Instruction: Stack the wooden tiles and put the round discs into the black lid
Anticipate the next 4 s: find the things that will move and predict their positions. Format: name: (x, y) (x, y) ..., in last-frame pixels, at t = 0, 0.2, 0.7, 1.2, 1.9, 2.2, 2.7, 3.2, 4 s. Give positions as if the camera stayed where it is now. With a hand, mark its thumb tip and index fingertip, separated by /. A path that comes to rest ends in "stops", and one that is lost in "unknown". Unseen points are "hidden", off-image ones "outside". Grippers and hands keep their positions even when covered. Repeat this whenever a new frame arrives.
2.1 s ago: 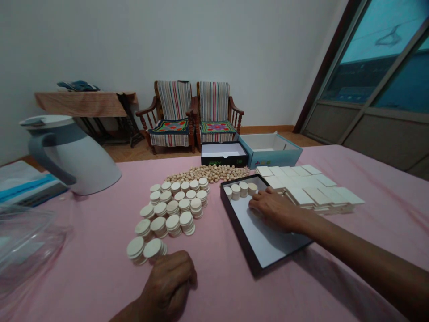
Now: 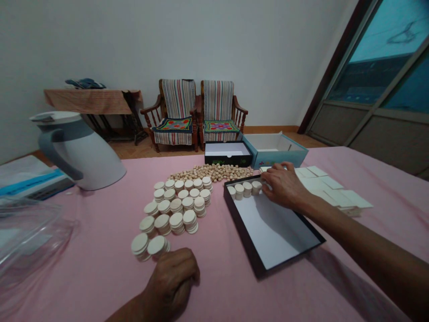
shallow black box lid with white interior: (271, 224) (271, 223) (269, 222) (259, 228) (257, 230) (258, 235) (259, 229) stops
left hand: (189, 267)/(196, 287) (203, 267)/(219, 258) (269, 281)/(262, 272) (255, 286)/(251, 289) (254, 289)/(249, 291) (254, 290)/(249, 290) (256, 295)/(258, 274) (232, 302)/(241, 270) (209, 280)/(215, 273)
right hand: (264, 185)/(265, 184) (275, 189)/(275, 190) (288, 204)/(285, 204) (268, 204)/(265, 210) (251, 204)/(249, 207) (237, 211)/(228, 212) (248, 220)/(238, 221) (247, 240)/(241, 242) (248, 243)/(243, 246)

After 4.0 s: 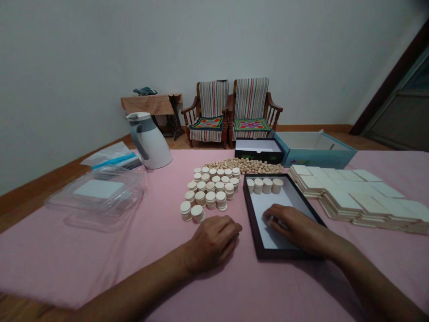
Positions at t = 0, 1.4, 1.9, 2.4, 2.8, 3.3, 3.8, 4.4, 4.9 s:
stack of round wooden discs: (198, 214) (201, 216) (232, 209) (266, 203) (265, 200) (263, 198) (263, 201) (253, 194) (252, 192)
left hand: (235, 236)/(241, 234) (200, 222)/(206, 218) unknown
right hand: (271, 222)/(265, 225) (293, 203)/(286, 198) (304, 198)/(295, 193) (312, 194)/(302, 189) (307, 197)/(297, 193) (295, 206)/(285, 204) (280, 214)/(267, 214) (269, 203)/(259, 204) (270, 205)/(261, 205)

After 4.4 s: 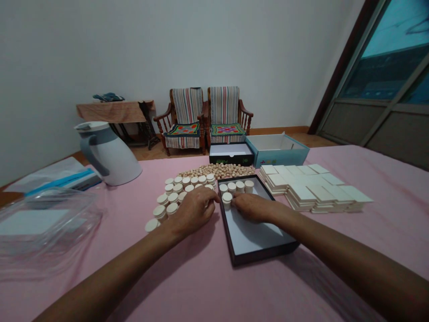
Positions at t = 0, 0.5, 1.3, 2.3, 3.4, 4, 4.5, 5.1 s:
stack of round wooden discs: (153, 228) (153, 228) (153, 228) (152, 235) (213, 213) (255, 205) (252, 206) (249, 207)
left hand: (210, 203)/(220, 205) (210, 212)/(220, 213) (208, 220)/(219, 222) (150, 240)/(147, 228) (221, 224)/(213, 223) (255, 216)/(251, 203) (249, 216)/(247, 204) (216, 219)/(219, 219)
right hand: (242, 207)/(234, 209) (243, 209)/(235, 210) (240, 203)/(232, 200) (255, 212)/(248, 205) (263, 205)/(255, 199) (278, 196)/(270, 192) (265, 206)/(256, 196) (255, 210)/(245, 197)

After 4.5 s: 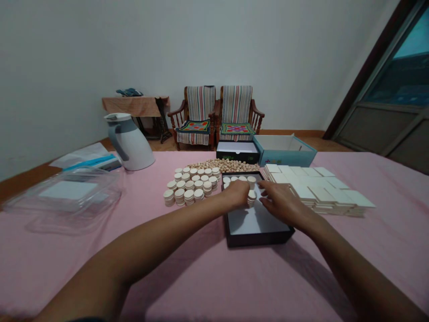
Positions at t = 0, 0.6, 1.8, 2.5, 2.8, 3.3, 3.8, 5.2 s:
stack of round wooden discs: (251, 198) (247, 198) (234, 188) stops
left hand: (247, 206)/(247, 197) (216, 204)/(219, 204) (215, 219)/(225, 213) (213, 220)/(224, 216) (206, 218)/(217, 216) (178, 196)/(186, 193) (171, 191)/(178, 187) (173, 192)/(178, 187)
right hand: (263, 198)/(255, 189) (253, 202)/(246, 190) (247, 201)/(242, 203) (247, 206)/(240, 204) (245, 205)/(240, 202) (214, 211)/(210, 208) (210, 209)/(204, 204) (214, 202)/(209, 202)

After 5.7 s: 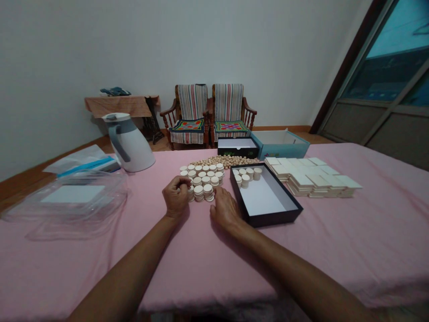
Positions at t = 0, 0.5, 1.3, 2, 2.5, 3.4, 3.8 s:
stack of round wooden discs: (208, 192) (207, 192) (210, 193) (223, 180) (256, 179) (261, 187) (260, 187)
left hand: (185, 187)/(191, 182) (186, 187)/(191, 183) (198, 191)/(206, 179) (215, 180)/(222, 170) (248, 181)/(260, 176) (247, 182)/(259, 180) (235, 184)/(243, 181)
right hand: (214, 206)/(214, 192) (209, 198)/(211, 190) (210, 198)/(213, 193) (223, 185)/(224, 179) (257, 184)/(256, 179) unknown

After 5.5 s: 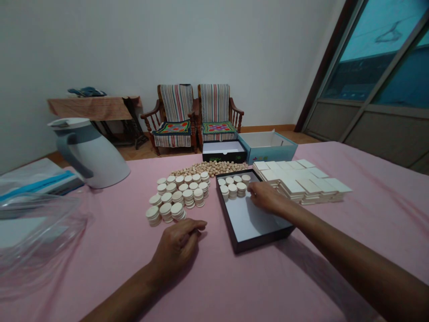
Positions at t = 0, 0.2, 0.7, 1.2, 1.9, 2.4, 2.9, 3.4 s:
left hand: (196, 231)/(207, 228) (195, 232)/(206, 228) (196, 231)/(206, 228) (194, 230)/(204, 227) (137, 198)/(142, 189) (140, 202)/(147, 194) stops

